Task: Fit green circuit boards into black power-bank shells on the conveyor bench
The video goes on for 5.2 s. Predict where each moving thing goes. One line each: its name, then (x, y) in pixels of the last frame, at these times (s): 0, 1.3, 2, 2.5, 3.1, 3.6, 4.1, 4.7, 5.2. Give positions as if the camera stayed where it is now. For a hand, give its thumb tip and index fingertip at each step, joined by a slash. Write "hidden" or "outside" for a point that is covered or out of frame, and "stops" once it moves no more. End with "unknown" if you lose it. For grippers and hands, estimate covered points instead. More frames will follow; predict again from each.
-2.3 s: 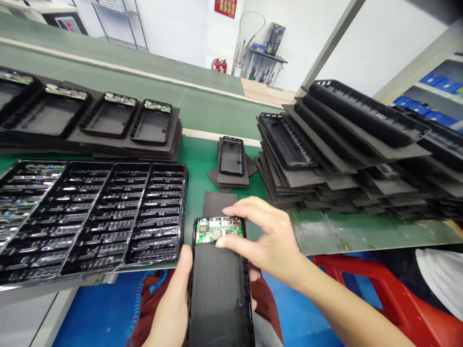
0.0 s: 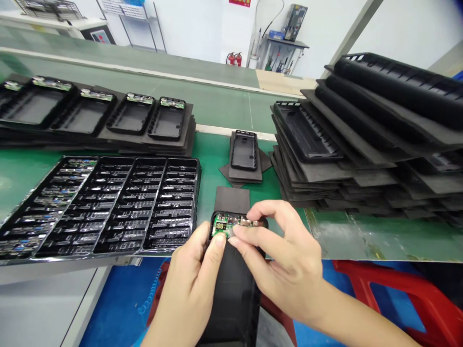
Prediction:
black power-bank shell: (233, 281) (225, 276) (219, 273) (225, 275) (221, 271) (227, 279) (226, 277) (243, 231) (238, 237)
green circuit board: (233, 227) (219, 228) (214, 231) (223, 226) (216, 221) (214, 234) (212, 234) (242, 197) (236, 201)
dark foam sheet: (232, 202) (232, 202) (232, 202) (232, 202) (232, 202) (232, 202) (232, 202) (225, 211) (224, 225)
left hand: (226, 235)/(233, 229) (216, 238)/(217, 221) (208, 243)/(209, 245) (215, 235)/(219, 224) (210, 230)/(212, 218) (231, 232)/(218, 226) (226, 231)/(218, 228) (235, 223)/(214, 202) (231, 223)/(222, 205)
right hand: (243, 233)/(237, 241) (242, 226)/(244, 226) (234, 222)/(234, 229) (239, 224)/(232, 223) (234, 221)/(224, 211) (238, 229)/(232, 237) (238, 230)/(228, 233) (249, 195)/(247, 196) (241, 199)/(239, 200)

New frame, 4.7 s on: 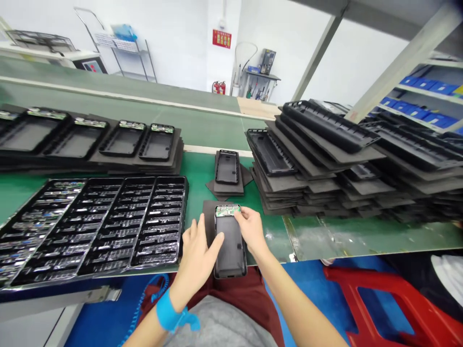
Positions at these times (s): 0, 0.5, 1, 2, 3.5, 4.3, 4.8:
black power-bank shell: (229, 242) (225, 248) (174, 246) (115, 139) (118, 143) stops
green circuit board: (228, 210) (222, 214) (177, 199) (119, 121) (125, 127) stops
dark foam sheet: (211, 224) (211, 237) (147, 237) (114, 155) (116, 162) stops
black power-bank shell: (227, 168) (227, 168) (227, 168) (227, 168) (217, 238) (200, 222) (200, 222)
dark foam sheet: (229, 187) (229, 187) (229, 187) (229, 187) (224, 276) hidden hidden
left hand: (220, 234)/(202, 216) (217, 234)/(209, 218) (156, 229)/(156, 208) (103, 129)/(101, 126) (171, 285)/(177, 258) (66, 275)/(58, 256) unknown
right hand: (233, 208)/(231, 208) (225, 211)/(224, 212) (166, 217)/(170, 208) (109, 116)/(120, 114) (220, 245)/(222, 234) (7, 238)/(19, 225) outside

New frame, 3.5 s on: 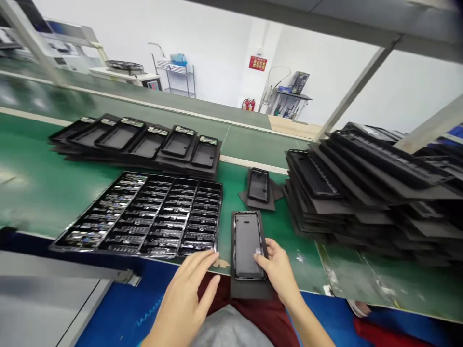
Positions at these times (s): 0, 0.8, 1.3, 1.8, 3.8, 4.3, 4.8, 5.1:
black power-bank shell: (248, 246) (235, 227) (235, 227) (235, 227) hidden hidden (247, 260) (251, 261)
green circuit board: hidden hidden (96, 204) (206, 247) hidden hidden (244, 246) (249, 238)
left hand: (214, 278)/(220, 255) (135, 247)/(131, 230) unknown
right hand: (255, 253)/(256, 243) (103, 208)/(109, 200) (95, 197)/(99, 207) (203, 252)/(207, 249) unknown

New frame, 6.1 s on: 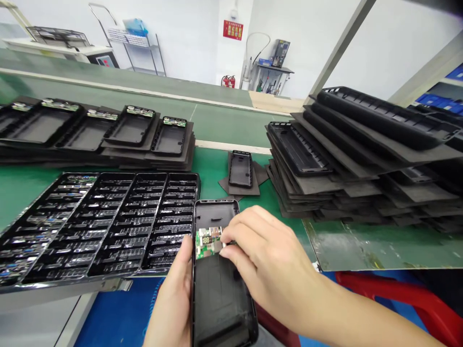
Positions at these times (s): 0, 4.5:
green circuit board: (215, 242) (215, 224)
right hand: (227, 244)/(224, 251) (218, 252)/(220, 256)

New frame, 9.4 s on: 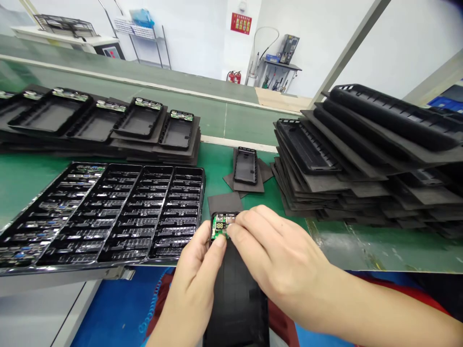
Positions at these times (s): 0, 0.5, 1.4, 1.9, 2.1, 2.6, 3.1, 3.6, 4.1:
black power-bank shell: (237, 284) (235, 283) (237, 284) (235, 284) (232, 286) (229, 287) (227, 287) (232, 282) (237, 286)
left hand: (220, 236)/(212, 221) (217, 239)/(210, 219) (233, 249)/(224, 213) (232, 246)/(224, 210) (228, 248)/(222, 213) (218, 240)/(221, 217) (215, 236)/(219, 221) (223, 235)/(224, 218) (224, 236)/(225, 222)
right hand: (246, 241)/(238, 252) (247, 236)/(236, 228) (247, 261)/(236, 250) (245, 258)/(236, 258) (249, 243)/(241, 255) (241, 235)/(234, 246) (241, 234)/(233, 234) (246, 231)/(243, 236) (248, 230)/(250, 241)

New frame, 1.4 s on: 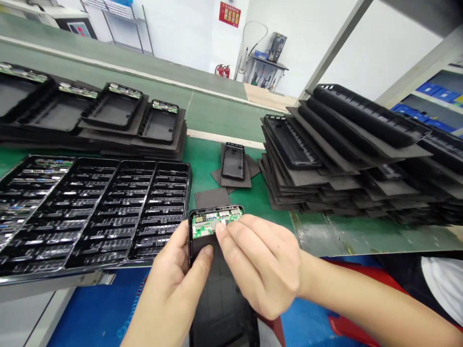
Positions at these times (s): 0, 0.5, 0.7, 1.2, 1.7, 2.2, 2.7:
black power-bank shell: (222, 280) (220, 280) (217, 281) (215, 283) (212, 283) (217, 278) (222, 281)
left hand: (219, 244)/(210, 209) (217, 241)/(209, 206) (213, 244)/(207, 209) (203, 237)/(206, 214) (200, 233)/(204, 217) (208, 231)/(210, 215) (210, 232)/(211, 218)
right hand: (232, 255)/(221, 245) (230, 252)/(222, 253) (233, 238)/(226, 250) (226, 230)/(219, 242) (226, 229)/(218, 229) (232, 225)/(228, 231) (233, 225)/(236, 235)

